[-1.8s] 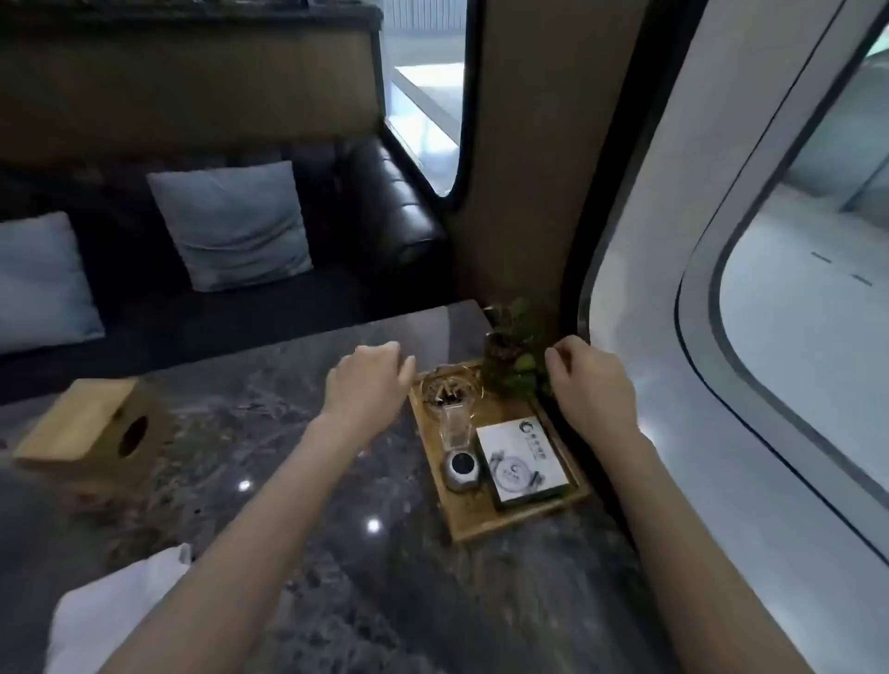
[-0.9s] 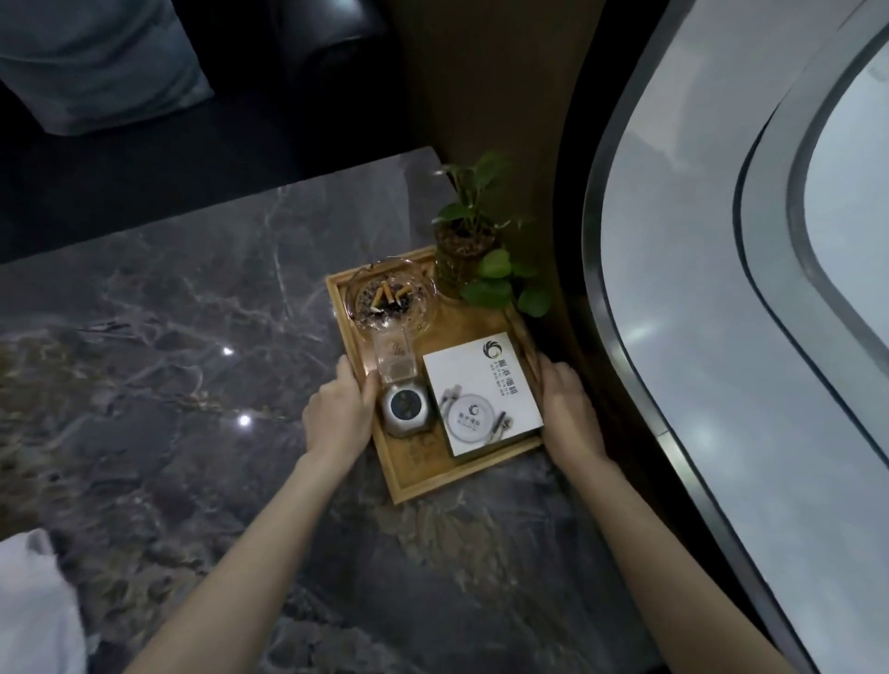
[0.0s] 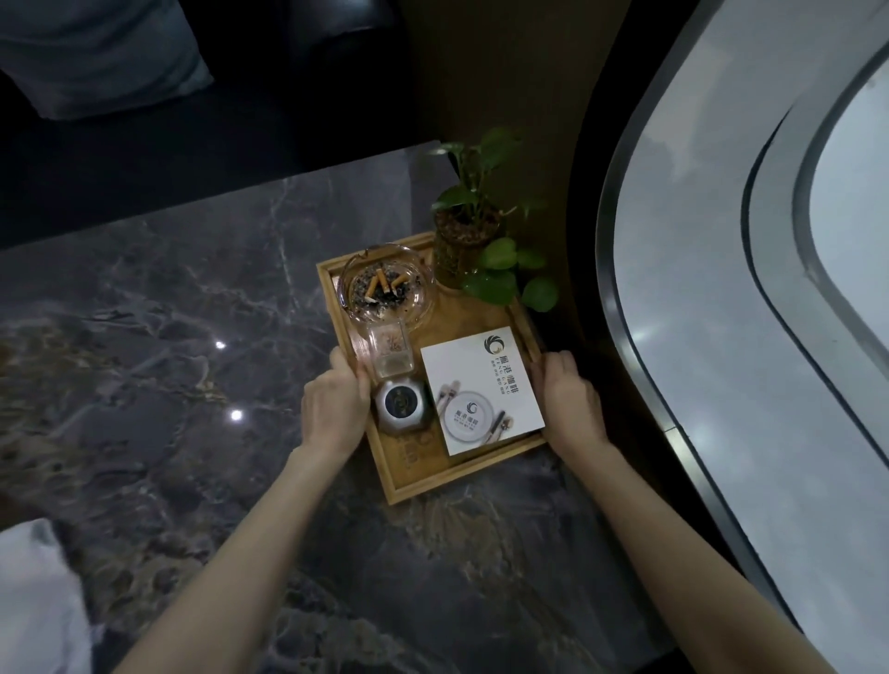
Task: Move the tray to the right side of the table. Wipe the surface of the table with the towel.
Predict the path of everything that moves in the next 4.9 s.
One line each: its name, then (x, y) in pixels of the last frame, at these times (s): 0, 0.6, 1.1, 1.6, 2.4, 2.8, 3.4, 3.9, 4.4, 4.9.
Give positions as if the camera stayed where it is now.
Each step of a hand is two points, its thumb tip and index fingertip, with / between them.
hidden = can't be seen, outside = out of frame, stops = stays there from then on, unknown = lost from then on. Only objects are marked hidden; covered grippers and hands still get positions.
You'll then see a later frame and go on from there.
wooden tray with items: (431, 356) (269, 421) (183, 485) (202, 472) (199, 479) (205, 473) stops
white folded towel: (39, 605) (39, 605) (39, 605) (39, 605) (39, 605) (39, 605) (56, 595) (51, 604) (39, 619) (376, 532)
left hand: (360, 358)/(351, 360) (156, 432)/(159, 445) (65, 495)/(67, 502) (95, 488)/(100, 487) (95, 515)/(74, 466) outside/(13, 571) outside outside outside (231, 588)/(289, 551)
right hand: (533, 371)/(546, 378) (398, 414)/(415, 417) (310, 477)/(329, 487) (320, 472)/(336, 477) (314, 473)/(335, 475) (149, 479)/(173, 486) (25, 642)/(53, 564) (21, 646)/(9, 638) (49, 649)/(26, 631) (435, 480)/(380, 480)

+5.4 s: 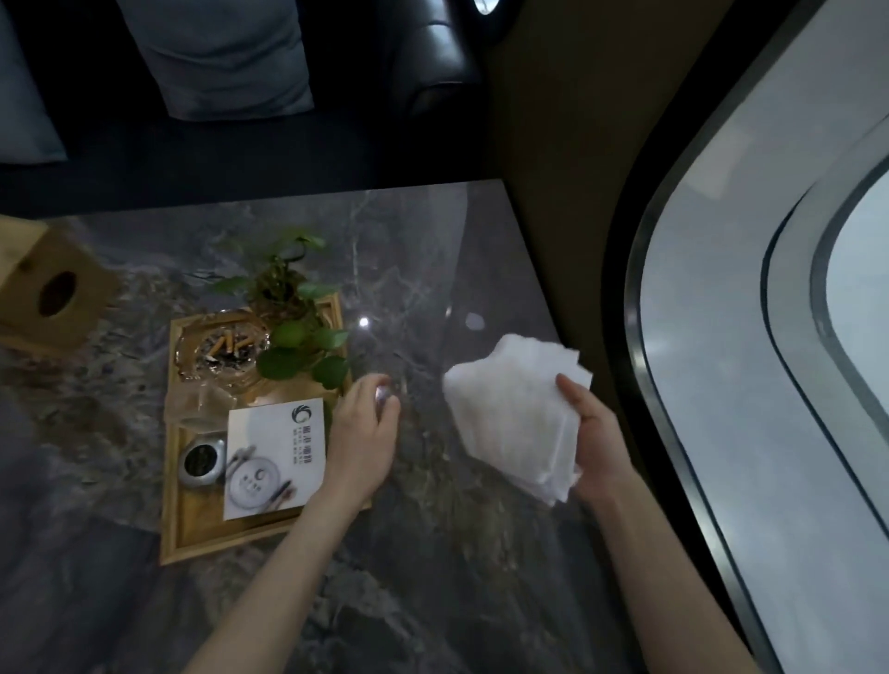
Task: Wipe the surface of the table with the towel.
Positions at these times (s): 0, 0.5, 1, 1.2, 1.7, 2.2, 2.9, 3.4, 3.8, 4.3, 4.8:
white folded towel: (517, 414) (510, 300) (485, 313) (483, 312) (472, 339) (480, 300) (444, 378) (448, 415) (325, 461) (149, 526) (45, 509)
left hand: (391, 392)/(393, 376) (396, 393)/(362, 364) (391, 397)/(364, 370) (390, 396)/(364, 369) (390, 396)/(361, 366) (389, 391)/(354, 359) (390, 390)/(351, 357) (352, 360)/(379, 363) unknown
right hand: (555, 376)/(513, 380) (474, 287)/(468, 312) (424, 330)/(459, 289) (442, 293)/(461, 282) (414, 338)/(448, 300) (412, 299)/(449, 258) (393, 397)/(393, 350) (466, 364)/(443, 374) unknown

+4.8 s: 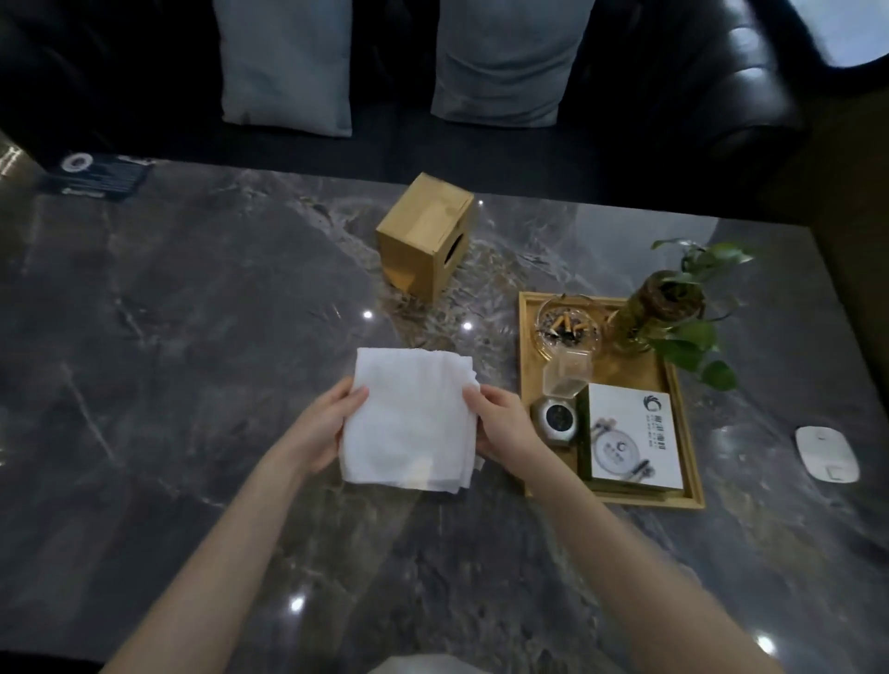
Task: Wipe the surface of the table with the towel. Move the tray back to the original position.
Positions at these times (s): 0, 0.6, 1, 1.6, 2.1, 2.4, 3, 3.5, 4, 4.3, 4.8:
wooden tray with items: (603, 393) (603, 393) (603, 393) (603, 393) (604, 397) (609, 398) (770, 407) (829, 426) (808, 421) (807, 421) (818, 421)
white folded towel: (410, 420) (406, 424) (382, 417) stops
left hand: (370, 387)/(382, 371) (360, 396)/(354, 393) (472, 390)/(462, 362) (524, 398)/(507, 389) (536, 388)/(515, 385) (538, 386)/(521, 389) (690, 393)/(668, 389) (750, 406)/(730, 408) (737, 406)/(720, 406) stops
right hand: (464, 386)/(452, 404) (456, 389)/(460, 393) (525, 386)/(526, 384) (687, 409)/(685, 409) (677, 401)/(681, 392) (683, 400)/(682, 412) (865, 417)/(870, 430) outside outside/(886, 441) (888, 440)/(885, 442) outside/(888, 437)

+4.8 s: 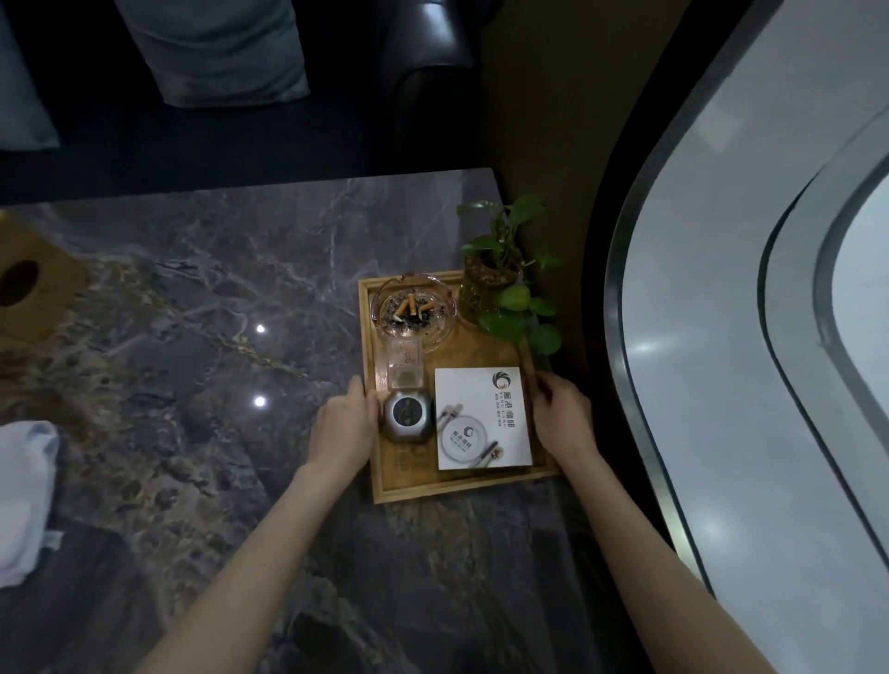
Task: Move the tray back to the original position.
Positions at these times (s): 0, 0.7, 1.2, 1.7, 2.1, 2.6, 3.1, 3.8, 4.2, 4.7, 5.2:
wooden tray with items: (453, 379) (452, 382) (457, 373) (468, 346) (468, 343) (469, 344) (476, 344) stops
left hand: (373, 385)/(370, 391) (388, 457)/(364, 420) (397, 447)/(374, 405) (409, 416)/(383, 380) (409, 414)/(383, 376) (412, 415)/(383, 376) (423, 415)/(394, 375) (425, 415)/(396, 373) (427, 416)/(398, 375) (398, 450)/(396, 437) (125, 398)/(141, 402)
right hand: (540, 386)/(534, 374) (532, 467)/(516, 490) (531, 452)/(512, 475) (537, 421)/(519, 451) (537, 418)/(519, 451) (543, 419)/(522, 451) (551, 416)/(527, 446) (553, 418)/(525, 445) (557, 417)/(531, 443) (450, 463)/(449, 466) (230, 395)/(248, 394)

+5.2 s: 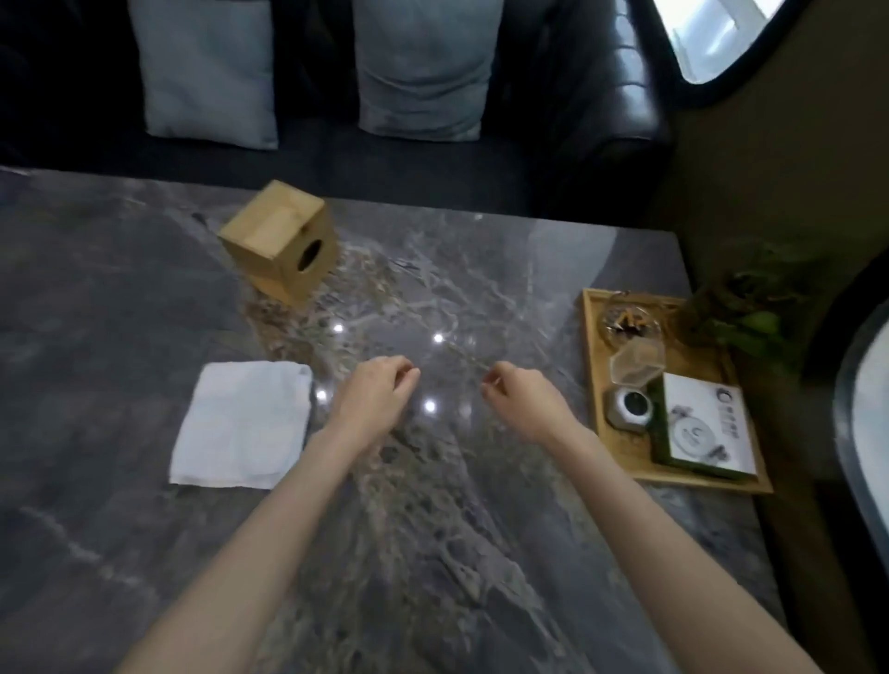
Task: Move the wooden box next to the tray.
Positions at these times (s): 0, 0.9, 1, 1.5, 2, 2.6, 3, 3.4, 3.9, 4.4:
wooden tissue box: (281, 242) (318, 260) (320, 262) (339, 249) (465, 320) (646, 509) (693, 535) (691, 529) (691, 525) (704, 526)
left hand: (416, 364)/(412, 369) (296, 273)/(231, 242) (295, 276)/(234, 242) (300, 277)/(244, 227) (415, 390)/(374, 288) (655, 609)/(628, 478) (726, 637)/(714, 513) (727, 630)/(723, 510) (730, 629)/(716, 490) (795, 640)/(727, 523)
right hand: (486, 381)/(488, 384) (314, 251)/(331, 220) (322, 247)/(332, 225) (345, 237)/(351, 219) (470, 346)/(494, 326) (705, 581)/(739, 545) (771, 620)/(810, 580) (781, 621)/(822, 580) (774, 640)/(817, 580) (878, 605)/(809, 561)

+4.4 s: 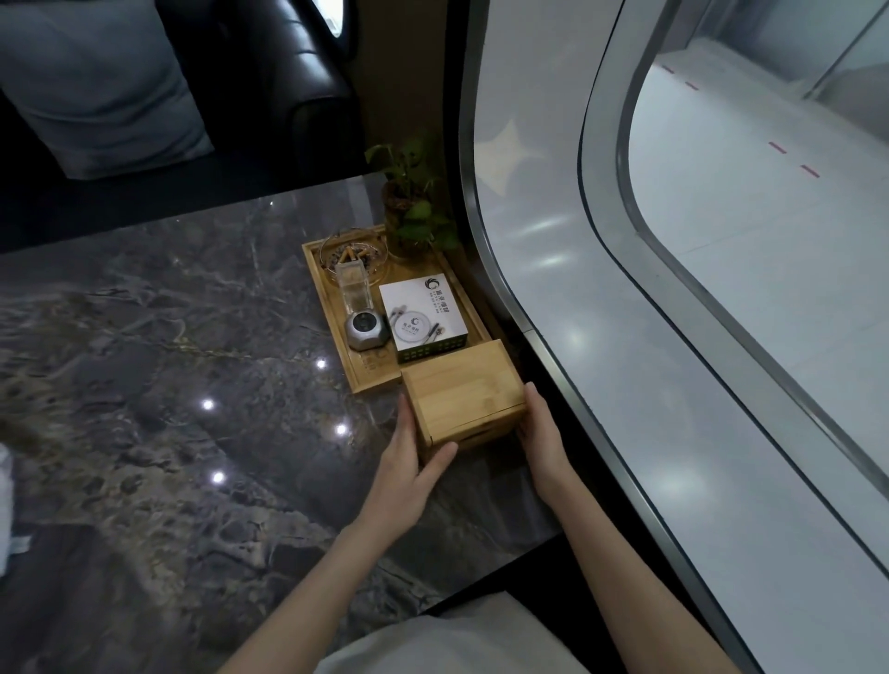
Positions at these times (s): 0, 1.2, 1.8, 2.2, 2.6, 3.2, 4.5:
left hand: (464, 435)/(414, 376) (430, 382)/(426, 403) (428, 389)/(424, 417) (468, 460)/(412, 384) (460, 451)/(418, 399) (476, 438)/(434, 370) (485, 429)/(436, 366)
right hand: (522, 378)/(501, 376) (509, 339)/(492, 367) (501, 356)/(493, 371) (470, 421)/(475, 366) (481, 422)/(479, 369) (471, 405)/(478, 360) (482, 390)/(478, 347)

